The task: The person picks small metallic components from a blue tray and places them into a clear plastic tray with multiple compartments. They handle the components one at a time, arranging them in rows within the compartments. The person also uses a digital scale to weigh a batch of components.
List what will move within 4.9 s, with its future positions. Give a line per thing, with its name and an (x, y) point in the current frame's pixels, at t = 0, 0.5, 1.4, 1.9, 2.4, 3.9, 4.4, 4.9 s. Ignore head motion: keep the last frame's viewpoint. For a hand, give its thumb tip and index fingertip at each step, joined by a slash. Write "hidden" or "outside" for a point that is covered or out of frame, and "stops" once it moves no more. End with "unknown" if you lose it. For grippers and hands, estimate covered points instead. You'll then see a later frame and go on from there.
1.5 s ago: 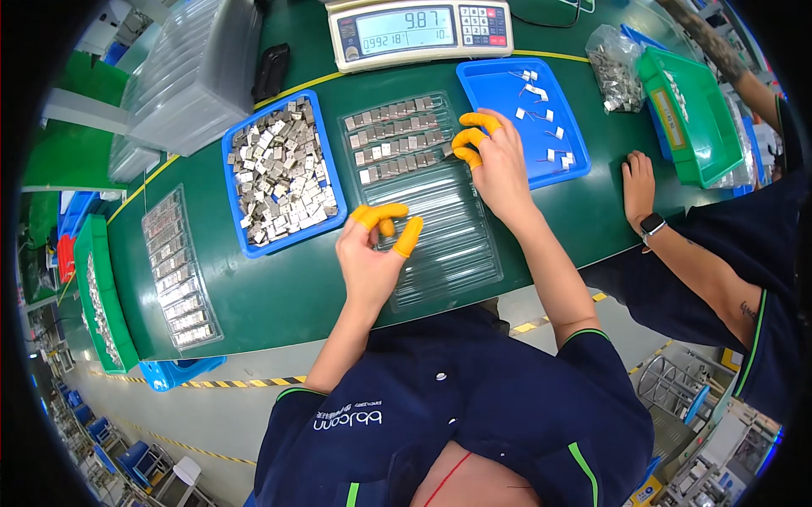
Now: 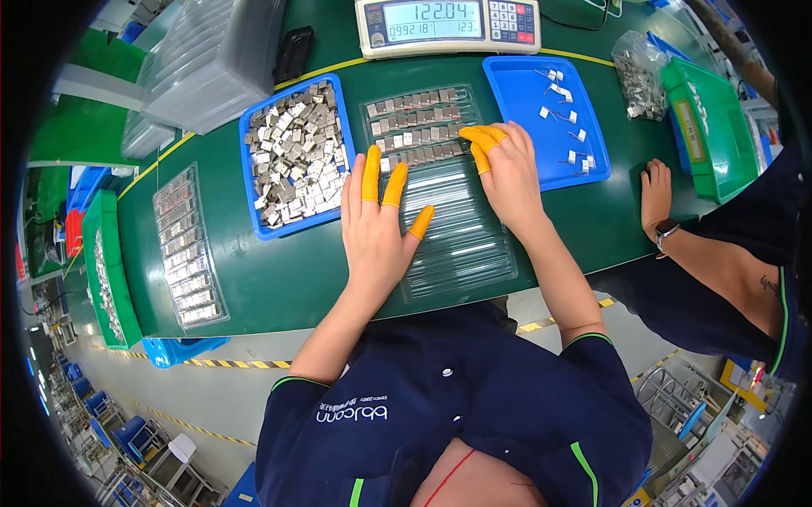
small metal connector shell: hidden hidden hidden hidden hidden (379, 181) (403, 216) (402, 221)
white plastic insert with wire: (544, 112) (544, 112) (544, 112) (544, 112) (544, 112) (439, 195) (432, 206) (417, 223)
left hand: (424, 210)/(403, 170) (431, 203)/(403, 166) (435, 205)/(404, 167) (445, 222)/(429, 178) unknown
right hand: (482, 158)/(479, 141) (481, 167)/(471, 148) (483, 168)/(466, 148) (508, 147)/(500, 129) (542, 145)/(542, 129) (446, 206)/(447, 184) (436, 214)/(440, 189) (425, 235)/(425, 214)

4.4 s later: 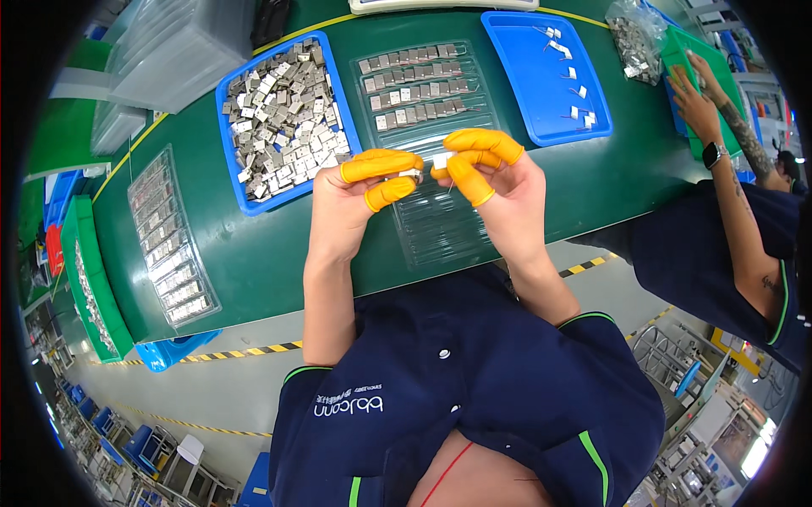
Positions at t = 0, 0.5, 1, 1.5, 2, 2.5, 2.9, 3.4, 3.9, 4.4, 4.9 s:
small metal connector shell: (410, 174) (409, 179) (445, 213) (441, 168) (431, 161) (428, 155) (452, 172) (496, 157) (469, 98) stops
white plastic insert with wire: (441, 161) (427, 180) (450, 216) (441, 168) (432, 162) (429, 157) (449, 173) (488, 157) hidden hidden hidden
left hand: (408, 189)/(404, 154) (407, 191)/(403, 164) (435, 223)/(437, 197) (438, 192)/(435, 158) (420, 175)/(417, 158) (421, 166)/(418, 152) (441, 188)/(439, 173) (482, 166)/(486, 157) (452, 99)/(458, 99) (475, 157)/(453, 109) (480, 160)/(461, 109)
right hand: (450, 167)/(452, 141) (439, 191)/(438, 168) (444, 238)/(441, 203) (447, 179)/(451, 158) (447, 179)/(449, 151) (444, 170)/(441, 152) (468, 189)/(451, 182) (501, 169)/(486, 167) (486, 111)/(482, 94) (495, 115)/(483, 101) (495, 116)/(485, 106)

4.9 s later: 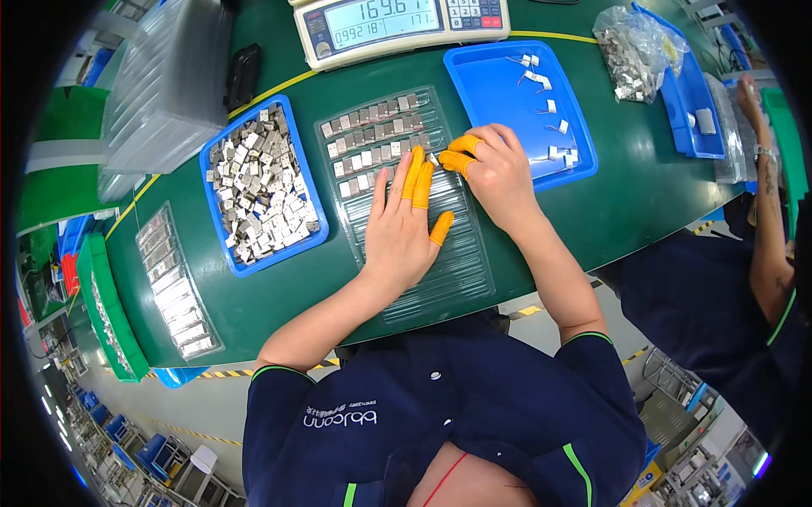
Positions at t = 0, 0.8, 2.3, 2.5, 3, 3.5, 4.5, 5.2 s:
left hand: (450, 215)/(427, 164) (419, 205)/(391, 154) (394, 220)/(368, 186) (394, 222)/(370, 188) (394, 222)/(371, 188) (404, 229)/(382, 188) (321, 263)/(311, 241) (308, 269)/(300, 250)
right hand: (464, 168)/(453, 157) (473, 148)/(471, 130) (394, 215)/(384, 177) (393, 222)/(390, 178) (397, 218)/(397, 172) (452, 188)/(460, 156) (463, 189)/(462, 160) (512, 158)/(510, 144)

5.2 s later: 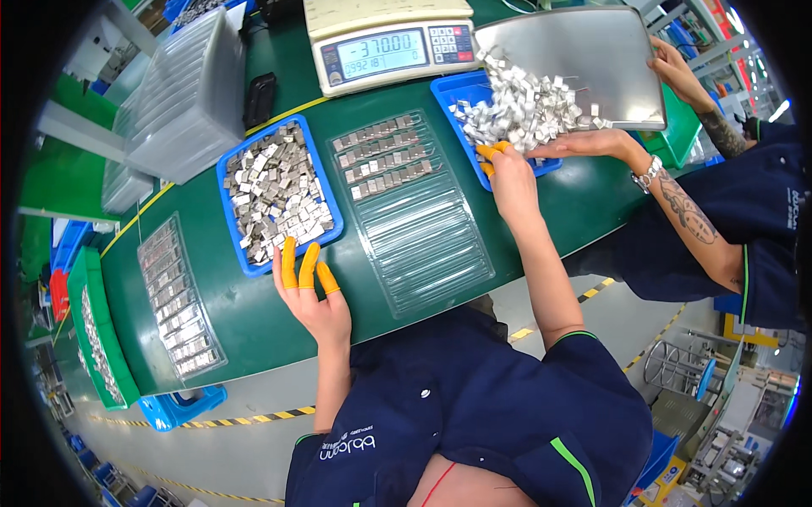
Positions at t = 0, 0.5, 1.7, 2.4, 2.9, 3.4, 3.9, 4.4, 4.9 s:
small metal connector shell: hidden hidden (283, 209) (376, 228) (389, 255) (376, 242) (372, 251) (367, 219) (367, 209)
white plastic insert with wire: hidden hidden (502, 146) (386, 228) (394, 258) (384, 228) (372, 252) (368, 218) hidden
left hand: (320, 268)/(314, 248) (291, 260)/(281, 241) (283, 219)/(276, 204) (365, 238)/(373, 225) (374, 260)/(388, 255) (366, 245)/(372, 242) (364, 252)/(362, 252) (376, 252)/(363, 232) (354, 263)/(348, 247)
right hand: (491, 166)/(488, 155) (493, 157)/(499, 143) (499, 156)/(506, 139) (397, 233)/(393, 216) (392, 267)/(383, 246) (395, 240)/(388, 222) (395, 259)/(379, 244) (389, 219)/(377, 211) (387, 220)/(377, 208)

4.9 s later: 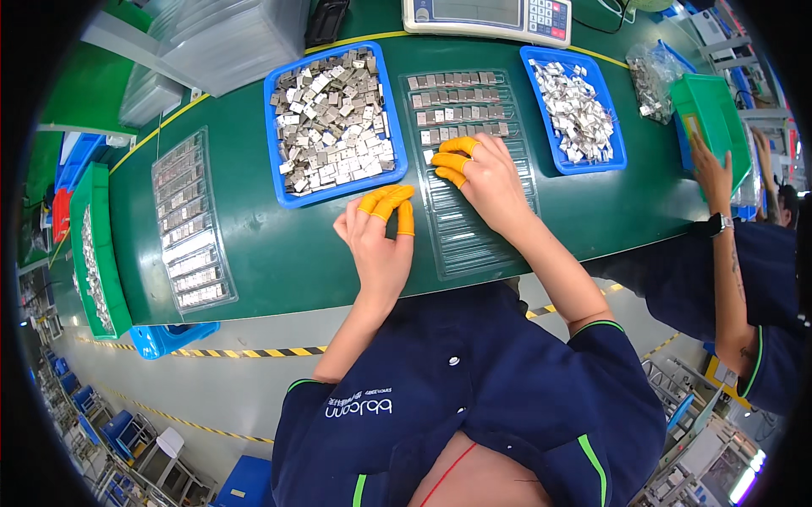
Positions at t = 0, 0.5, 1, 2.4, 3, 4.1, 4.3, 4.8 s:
small metal connector shell: hidden hidden (352, 158) (428, 141) (440, 154) (461, 175) (454, 189) (441, 195)
white plastic insert with wire: hidden hidden (582, 126) (576, 115) (591, 118) (594, 135) (544, 161) (455, 193)
left hand: (406, 210)/(405, 192) (356, 169)/(343, 162) (354, 161)/(342, 152) (414, 152)/(412, 132) (430, 165)/(427, 142) (448, 187)/(444, 163) (445, 200)/(439, 179) (432, 209)/(426, 188)
right hand: (450, 173)/(443, 158) (574, 137)/(593, 115) (584, 129)/(594, 123) (582, 130)/(583, 121) (592, 126)/(601, 119) (600, 139)/(601, 131) (543, 168)/(538, 154) (464, 202)/(463, 184)

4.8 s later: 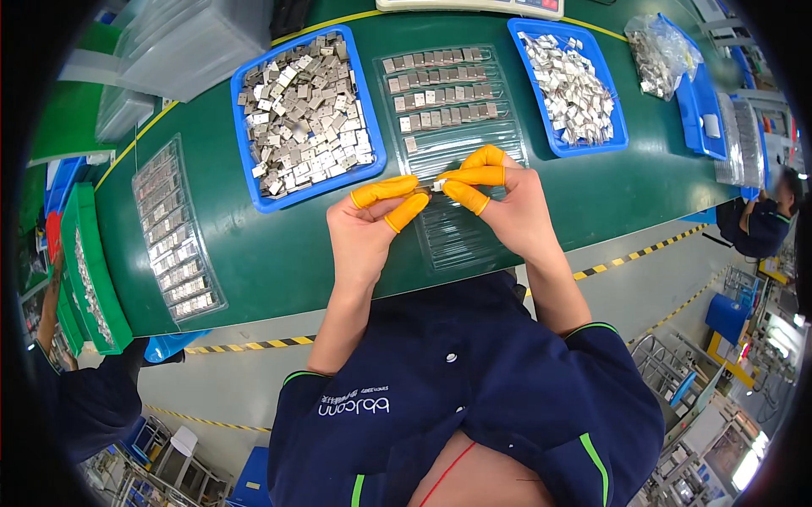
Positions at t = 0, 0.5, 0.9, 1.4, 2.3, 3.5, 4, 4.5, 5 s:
small metal connector shell: (422, 189) (440, 211) (425, 202) (421, 143) stops
white plastic insert with wire: (439, 185) (448, 213) (430, 203) hidden hidden hidden hidden hidden hidden
small metal connector shell: hidden hidden hidden hidden (341, 152) (405, 160) (417, 177) (423, 179) (448, 204)
white plastic insert with wire: hidden hidden hidden hidden hidden (488, 114) (431, 176) (437, 180) (453, 207)
left hand: (415, 203)/(407, 180) (430, 223)/(431, 199) (415, 211)/(416, 192) (371, 200)/(360, 171) (333, 159)/(323, 146) (381, 181)/(386, 153) (409, 196)/(399, 166) (416, 204)/(411, 178) (439, 217)/(439, 193)
right hand: (449, 194)/(447, 175) (448, 223)/(442, 200) (433, 211)/(427, 195) (439, 147)/(437, 132) (559, 116)/(563, 100) (495, 131)/(497, 108) (446, 176)/(436, 158) (454, 184)/(446, 168) (455, 207)/(447, 191)

